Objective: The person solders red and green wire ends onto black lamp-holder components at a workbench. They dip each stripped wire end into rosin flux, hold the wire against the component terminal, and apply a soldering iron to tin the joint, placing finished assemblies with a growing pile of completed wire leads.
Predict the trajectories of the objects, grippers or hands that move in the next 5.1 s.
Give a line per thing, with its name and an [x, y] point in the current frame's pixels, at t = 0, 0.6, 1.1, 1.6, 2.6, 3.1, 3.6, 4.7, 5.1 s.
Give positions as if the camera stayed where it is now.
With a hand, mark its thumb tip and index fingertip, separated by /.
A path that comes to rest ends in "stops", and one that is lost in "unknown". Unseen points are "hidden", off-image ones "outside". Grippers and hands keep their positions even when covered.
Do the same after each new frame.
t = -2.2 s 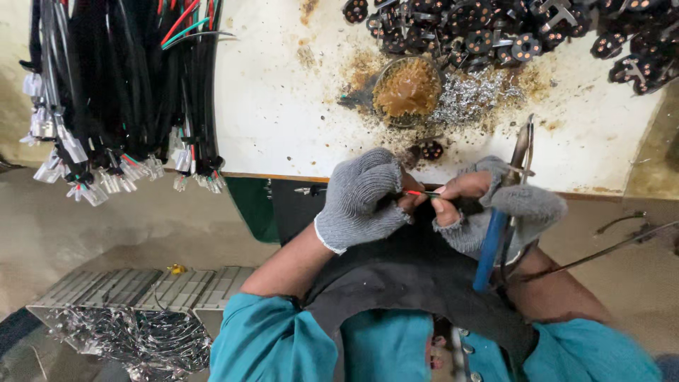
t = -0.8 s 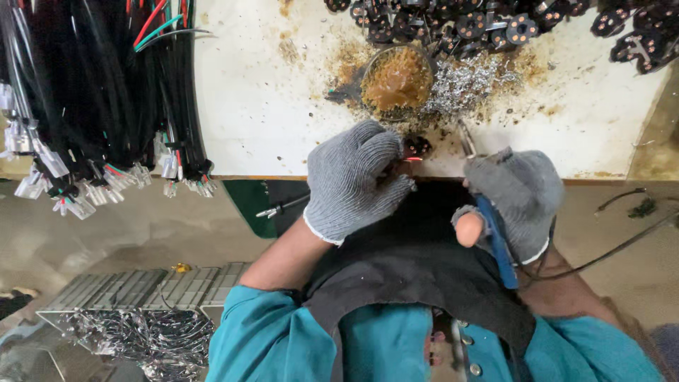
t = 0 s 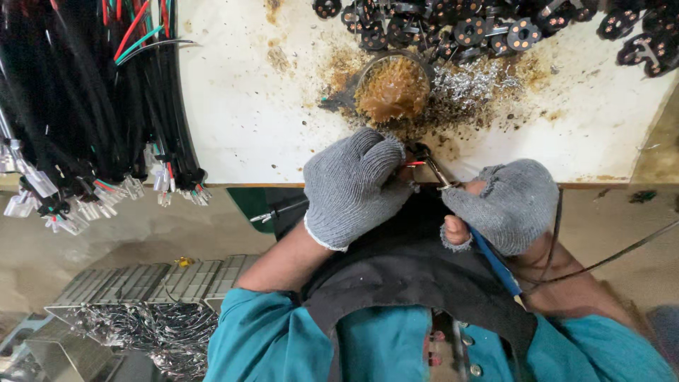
blue-handled soldering iron: [471, 226] [473, 225] [477, 220] [475, 225] [467, 222] [480, 211] [463, 207] [484, 157] [502, 170]
black cable with red and green wires: [342, 189] [342, 188] [341, 187] [341, 187] [342, 186] [342, 180] [341, 180] [342, 180] [356, 195]
round black lamp-holder component: [419, 152] [419, 152] [419, 152] [419, 152] [419, 152] [416, 148] [417, 146] [414, 148] [423, 165]
left hand: [407, 175]/[399, 159] [411, 170]/[402, 154] [411, 166]/[401, 151] [410, 165]/[399, 154] [410, 163]/[400, 152] [407, 162]/[394, 149] [408, 161]/[402, 147] [413, 160]/[401, 150] [406, 198]/[404, 176]
right hand: [441, 215]/[448, 201] [448, 212]/[456, 204] [444, 214]/[449, 199] [446, 218]/[449, 201] [444, 211]/[437, 192] [451, 193]/[454, 180] [441, 189]/[440, 179] [414, 153]/[426, 146] [432, 170]/[437, 162]

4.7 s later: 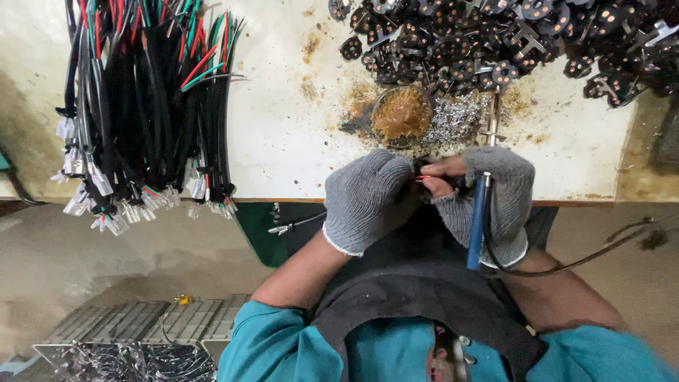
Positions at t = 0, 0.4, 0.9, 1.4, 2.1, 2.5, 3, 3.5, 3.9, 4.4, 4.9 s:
blue-handled soldering iron: [483, 180] [499, 192] [502, 197] [501, 207] [496, 207] [501, 212] [509, 211] [500, 213] [503, 216] [510, 242] [513, 198]
black cable with red and green wires: [355, 201] [368, 214] [378, 206] [379, 208] [378, 209] [384, 212] [384, 213] [384, 212] [383, 214] [381, 215] [324, 143]
round black lamp-holder component: [420, 167] [428, 179] [424, 157] [423, 158] [418, 162] [428, 163] [428, 167] [426, 164] [427, 165] [405, 163] [331, 75]
left hand: [419, 184]/[409, 174] [414, 215]/[412, 196] [416, 207]/[417, 200] [420, 214]/[410, 201] [422, 215]/[409, 203] [421, 211]/[414, 208] [423, 216]/[414, 206] [422, 211]/[413, 203] [421, 215]/[414, 208] [417, 228]/[417, 216] [364, 135]/[347, 133]
right hand: [421, 176]/[430, 170] [437, 192]/[441, 185] [433, 203]/[452, 191] [438, 200]/[447, 196] [437, 216]/[446, 203] [439, 210]/[446, 207] [442, 210]/[449, 202] [441, 215]/[448, 204] [436, 205]/[449, 210] [434, 219]/[437, 211] [454, 178]/[483, 178]

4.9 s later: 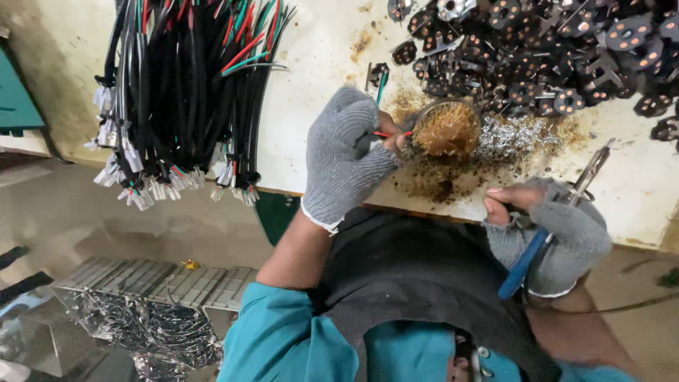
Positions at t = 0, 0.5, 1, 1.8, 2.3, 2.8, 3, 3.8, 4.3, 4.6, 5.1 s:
blue-handled soldering iron: [550, 228] [553, 233] [552, 231] [540, 239] [499, 232] [492, 228] [491, 229] [499, 271] [484, 277] [481, 276] [499, 275]
black cable with red and green wires: [359, 143] [356, 149] [357, 147] [409, 238] [399, 210] stops
round black lamp-holder component: [379, 75] [380, 85] [380, 81] [470, 212] [444, 186] [442, 190] [441, 189] [445, 188] stops
left hand: [401, 141]/[384, 137] [401, 150]/[387, 143] [403, 138]/[389, 138] [443, 272]/[434, 258] [432, 212]/[422, 205] [431, 221]/[426, 201] [432, 211]/[428, 198] [436, 198]/[431, 194] [440, 207]/[431, 204] [440, 203]/[435, 197] [439, 207]/[432, 202]
right hand: [488, 197]/[520, 202] [487, 201]/[512, 221] [489, 207]/[524, 204] [483, 224]/[483, 207] [461, 209]/[466, 206] [462, 209]/[464, 207] [467, 211]/[454, 194] [456, 262]/[469, 225] [463, 256]/[463, 239] [464, 262]/[463, 248] [472, 255]/[472, 241]

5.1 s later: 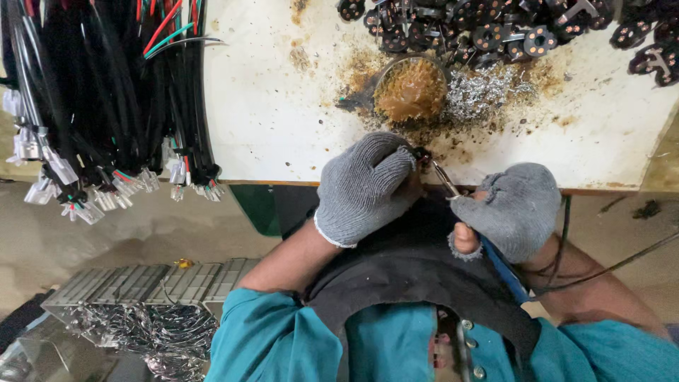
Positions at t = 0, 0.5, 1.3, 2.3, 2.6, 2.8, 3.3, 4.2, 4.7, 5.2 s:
blue-handled soldering iron: [483, 237] [469, 239] [485, 239] [489, 225] [491, 230] [515, 201] [483, 178] [553, 165] [656, 68] [647, 118]
black cable with red and green wires: [371, 186] [372, 187] [370, 185] [372, 186] [370, 184] [370, 184] [370, 183] [335, 63] outside outside
round black lamp-holder component: hidden hidden hidden hidden hidden hidden hidden hidden [625, 24] [572, 80]
right hand: [455, 220]/[452, 206] [450, 225]/[443, 205] [462, 223]/[459, 210] [462, 215]/[461, 197] [454, 219]/[458, 199] [467, 199]/[477, 181] [437, 172]/[435, 153] [494, 138]/[541, 122] [629, 29]/[668, 19] [566, 84]/[585, 87]

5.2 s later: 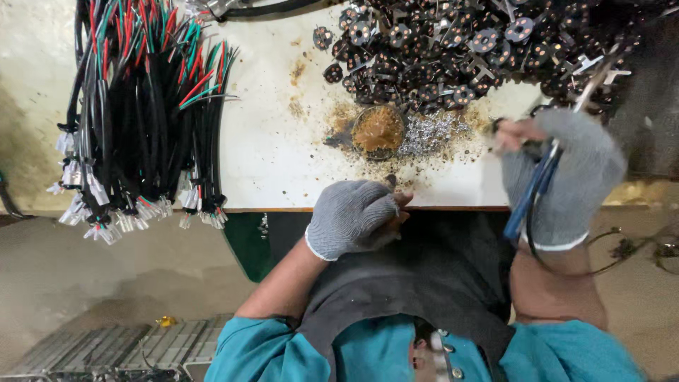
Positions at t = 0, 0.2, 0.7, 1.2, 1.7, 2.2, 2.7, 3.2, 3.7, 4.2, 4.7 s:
blue-handled soldering iron: [554, 151] [468, 214] [465, 228] [434, 227] [458, 221] [458, 241] [447, 250] [446, 251] [437, 247] [458, 254] [479, 244]
round black lamp-holder component: [499, 126] [408, 205] [398, 210] [391, 209] [401, 194] [396, 185] [403, 187] [392, 189] [395, 190] [400, 198] [394, 202]
left hand: [404, 224]/[406, 199] [403, 231]/[410, 197] [393, 219]/[389, 201] [383, 220]/[384, 208] [391, 210]/[397, 190] [390, 194]/[392, 183] [394, 203]/[402, 186] [391, 202]/[393, 189] [389, 202]/[393, 180] [391, 205]/[392, 196] [390, 216]/[388, 202]
right hand: [495, 129]/[508, 131] [422, 211]/[426, 205] [424, 222]/[441, 210] [408, 209]/[403, 200] [428, 198]/[423, 194] [426, 237]/[434, 212] [426, 247]/[434, 245] [425, 243]/[437, 241] [433, 241]/[408, 240] [432, 248]/[434, 237] [452, 236]/[458, 223]

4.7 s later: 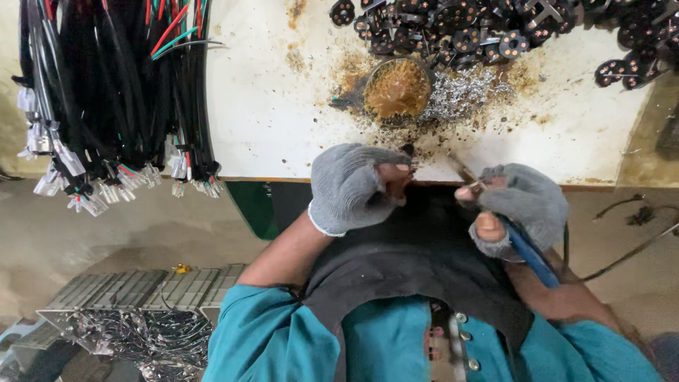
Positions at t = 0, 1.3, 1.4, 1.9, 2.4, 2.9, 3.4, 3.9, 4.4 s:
blue-handled soldering iron: [504, 224] [478, 172] [477, 173] [517, 190] [503, 200] [508, 205] [515, 191] [508, 195] [504, 186]
round black lamp-holder component: [410, 173] [415, 151] stops
black cable with red and green wires: hidden [213, 107] [233, 108] [361, 205] [372, 219] [369, 220] [370, 200] stops
left hand: [403, 187]/[402, 173] [237, 99]/[214, 94] [253, 104]/[234, 103] [385, 214]/[367, 197] [420, 226]/[416, 200] [414, 253]/[396, 222] [418, 209]/[412, 196] [415, 206]/[408, 196] [412, 211]/[411, 198]
right hand: [473, 213]/[481, 198] [424, 159]/[455, 154] [425, 160]/[454, 155] [446, 202]/[493, 169] [438, 214]/[448, 199] [443, 219]/[446, 209] [443, 206]/[453, 194] [435, 199]/[457, 183] [443, 188]/[460, 179]

